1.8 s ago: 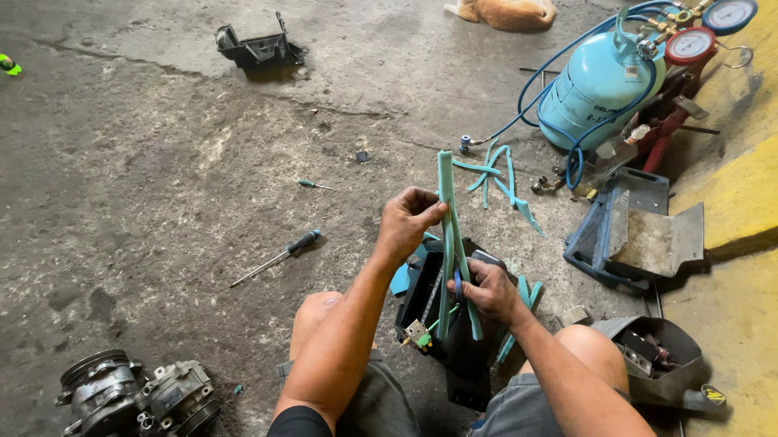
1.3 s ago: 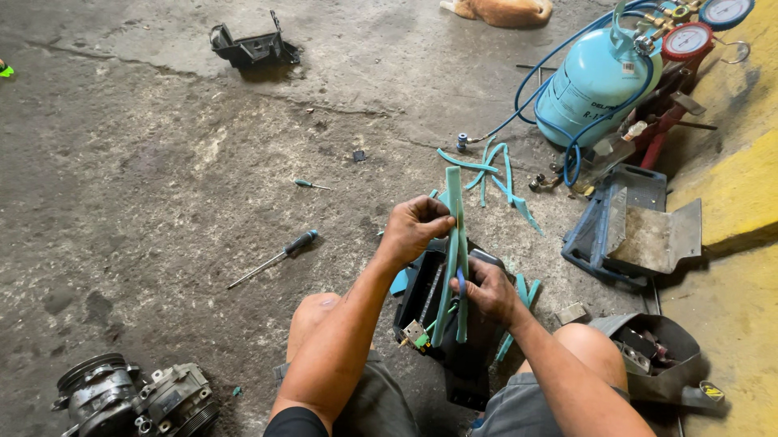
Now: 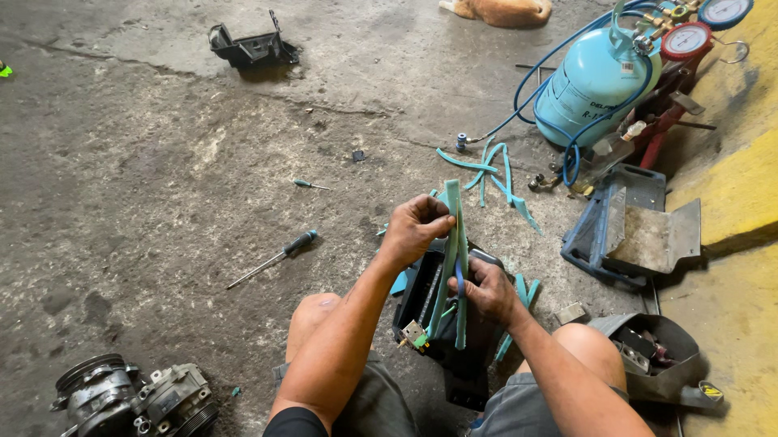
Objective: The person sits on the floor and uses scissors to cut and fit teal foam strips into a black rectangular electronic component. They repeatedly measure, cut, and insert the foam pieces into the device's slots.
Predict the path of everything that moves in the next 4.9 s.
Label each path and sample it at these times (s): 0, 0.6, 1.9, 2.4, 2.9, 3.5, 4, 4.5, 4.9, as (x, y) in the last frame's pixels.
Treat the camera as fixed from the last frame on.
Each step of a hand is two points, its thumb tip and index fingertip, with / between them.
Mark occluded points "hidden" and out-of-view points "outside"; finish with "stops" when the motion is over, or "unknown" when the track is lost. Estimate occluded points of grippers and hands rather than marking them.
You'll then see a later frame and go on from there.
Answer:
blue-handled scissors: (459, 267) (457, 266) (457, 268) (460, 265) (461, 263) (463, 262) (466, 262) (470, 250) (455, 276)
long teal foam strip: (451, 257) (447, 259) (446, 273) (447, 278) (447, 284) (445, 286) (444, 290) (432, 281) (435, 296)
long teal foam strip: hidden hidden hidden hidden hidden hidden (476, 291) (473, 292) (466, 305)
left hand: (451, 218)/(449, 214) (445, 209)/(441, 209) (446, 212)/(443, 211) (450, 221)/(448, 220) (453, 226)/(451, 224) (451, 224)/(448, 220) (453, 228)/(452, 223) (442, 204)/(448, 209) (460, 234)/(461, 217)
right hand: (451, 282)/(449, 272) (450, 282)/(449, 275) (450, 284)/(447, 272) (454, 282)/(454, 280) (454, 282)/(453, 277) (458, 281)/(453, 275) (461, 277)/(456, 270) (466, 270)/(455, 261) (456, 297)/(445, 287)

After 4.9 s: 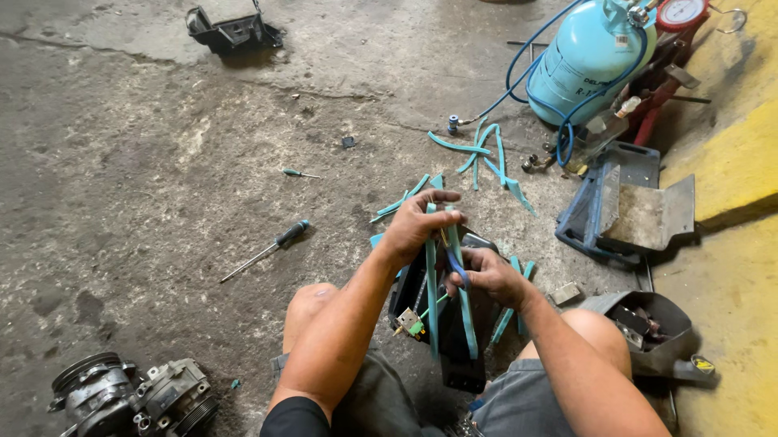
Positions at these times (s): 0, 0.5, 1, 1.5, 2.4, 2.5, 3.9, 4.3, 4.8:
blue-handled scissors: (452, 257) (555, 243) (542, 237) (552, 250) (570, 273) stops
long teal foam strip: (432, 277) (388, 215) (363, 214) (344, 216) (467, 299) (486, 300) (483, 260) (469, 258) (466, 260)
long teal foam strip: (463, 285) (434, 160) (356, 192) (331, 202) (472, 309) (492, 309) (490, 260) (480, 246) (482, 249)
left hand: (456, 214)/(457, 197) (338, 147)/(338, 143) (294, 147)/(296, 141) (304, 146)/(303, 142) (475, 217)/(480, 210) (495, 204)/(498, 200) (471, 206)/(468, 203) (472, 217)/(471, 212) (473, 218)/(465, 216)
right hand: (452, 278)/(441, 268) (545, 254)/(556, 239) (541, 255)/(558, 258) (550, 265)/(554, 266) (490, 223)/(474, 229) (501, 234)/(467, 247) (475, 244)/(468, 237) stops

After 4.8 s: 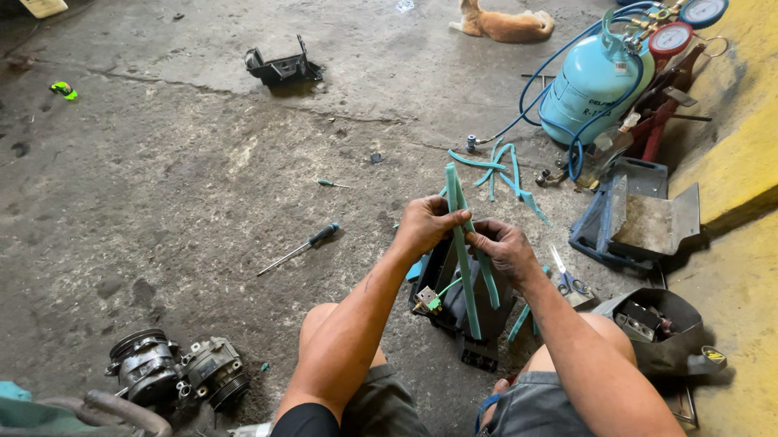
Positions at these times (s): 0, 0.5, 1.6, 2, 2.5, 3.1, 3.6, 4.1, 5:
long teal foam strip: (462, 252) (453, 242) (449, 237) (460, 247) (459, 247) (446, 216) (475, 217) (541, 252) (542, 240)
long teal foam strip: (477, 243) (470, 240) (487, 234) (481, 230) (476, 250) (449, 211) (471, 211) (534, 219) (527, 324)
left hand: (467, 213)/(461, 214) (469, 211)/(464, 212) (462, 210)/(455, 210) (472, 216)/(466, 216) (468, 221)/(465, 224) (413, 175)/(413, 175) (444, 182)/(447, 184) (446, 265)/(431, 267) (457, 278)/(459, 282)
right hand: (470, 235)/(465, 229) (463, 243)/(460, 231) (488, 226)/(483, 219) (483, 225)/(477, 219) (473, 234)/(465, 229) (482, 242)/(471, 236) (501, 251)/(492, 242) (557, 264)/(563, 259) (549, 257)/(551, 254)

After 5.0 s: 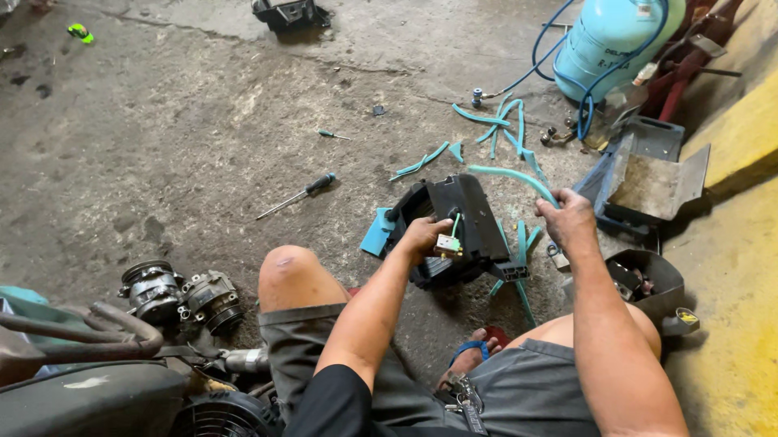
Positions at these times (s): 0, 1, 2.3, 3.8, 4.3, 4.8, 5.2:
long teal foam strip: (535, 185) (513, 185) (497, 215) (430, 239) (429, 243) stops
black plastic evaporator housing: (450, 231) (435, 201) (457, 278) (443, 260) stops
left hand: (449, 221)/(451, 226) (463, 234)/(455, 232) (464, 226)/(467, 238) (431, 233)/(424, 231) (433, 239)/(424, 242) stops
right hand: (539, 202)/(543, 199) (517, 201)/(524, 201) (505, 221)/(497, 220) (453, 283)/(458, 283) stops

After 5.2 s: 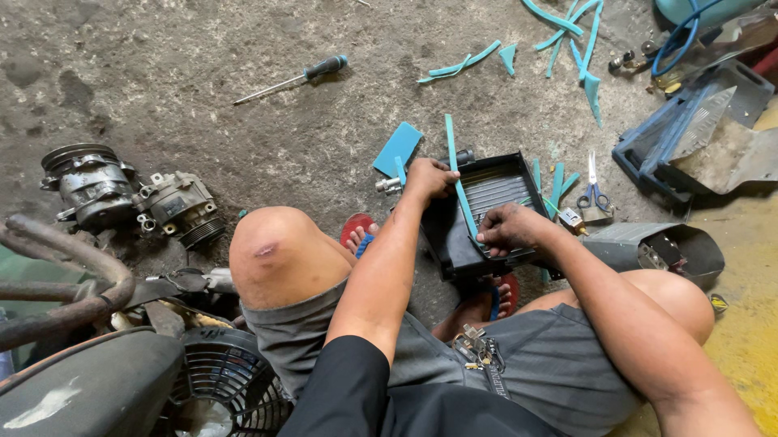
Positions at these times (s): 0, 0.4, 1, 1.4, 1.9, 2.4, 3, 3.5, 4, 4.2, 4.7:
long teal foam strip: (458, 185) (457, 182) (456, 178) (455, 176) (445, 161) (424, 150) (548, 197) (529, 234) (523, 235) stops
left hand: (457, 175)/(451, 174) (457, 176)/(453, 171) (456, 177)/(459, 164) (456, 178)/(454, 168) (444, 165)/(444, 159) (425, 151)/(422, 150) (520, 198)/(522, 196) (517, 159)/(515, 169) (513, 158)/(510, 165) (512, 161)/(509, 164) (515, 163)/(516, 172)
right hand: (478, 237)/(482, 240) (477, 238)/(483, 242) (476, 239)/(482, 241) (477, 239)/(482, 241) (478, 233)/(483, 235) (488, 204)/(491, 206) (547, 173)/(549, 166) (523, 196)/(531, 196) (512, 203)/(519, 202) stops

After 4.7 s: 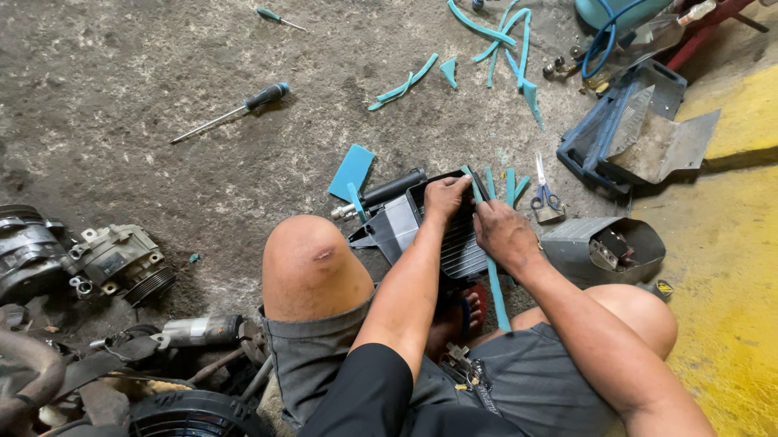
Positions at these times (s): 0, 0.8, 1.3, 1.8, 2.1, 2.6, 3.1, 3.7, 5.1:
long teal foam strip: (489, 249) (489, 248) (488, 248) (487, 245) (488, 244) (505, 236) (564, 293) (484, 250) (483, 250)
right hand: (476, 217)/(479, 211) (477, 217)/(483, 217) (480, 214)/(485, 213) (482, 219)/(484, 216) (521, 182)/(522, 181) (497, 281)/(492, 268) (529, 227)/(544, 223) (477, 211)/(493, 213) (479, 216)/(484, 213)

